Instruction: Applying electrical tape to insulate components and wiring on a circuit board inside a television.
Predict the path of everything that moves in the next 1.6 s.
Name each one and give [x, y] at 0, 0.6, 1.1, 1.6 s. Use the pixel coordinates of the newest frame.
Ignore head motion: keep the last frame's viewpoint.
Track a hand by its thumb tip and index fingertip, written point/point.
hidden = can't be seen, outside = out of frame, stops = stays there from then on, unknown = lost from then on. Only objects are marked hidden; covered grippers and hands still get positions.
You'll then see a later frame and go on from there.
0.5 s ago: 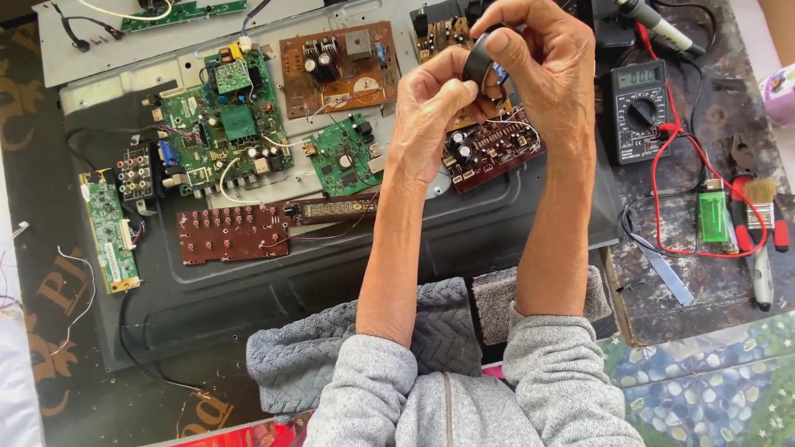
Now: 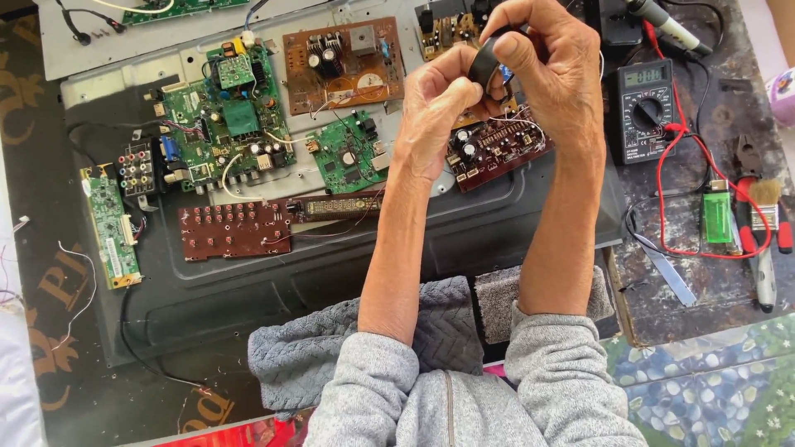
right hand: [500, 34]/[490, 40] [519, 29]/[501, 39] [513, 38]/[499, 42] [501, 40]/[495, 41]

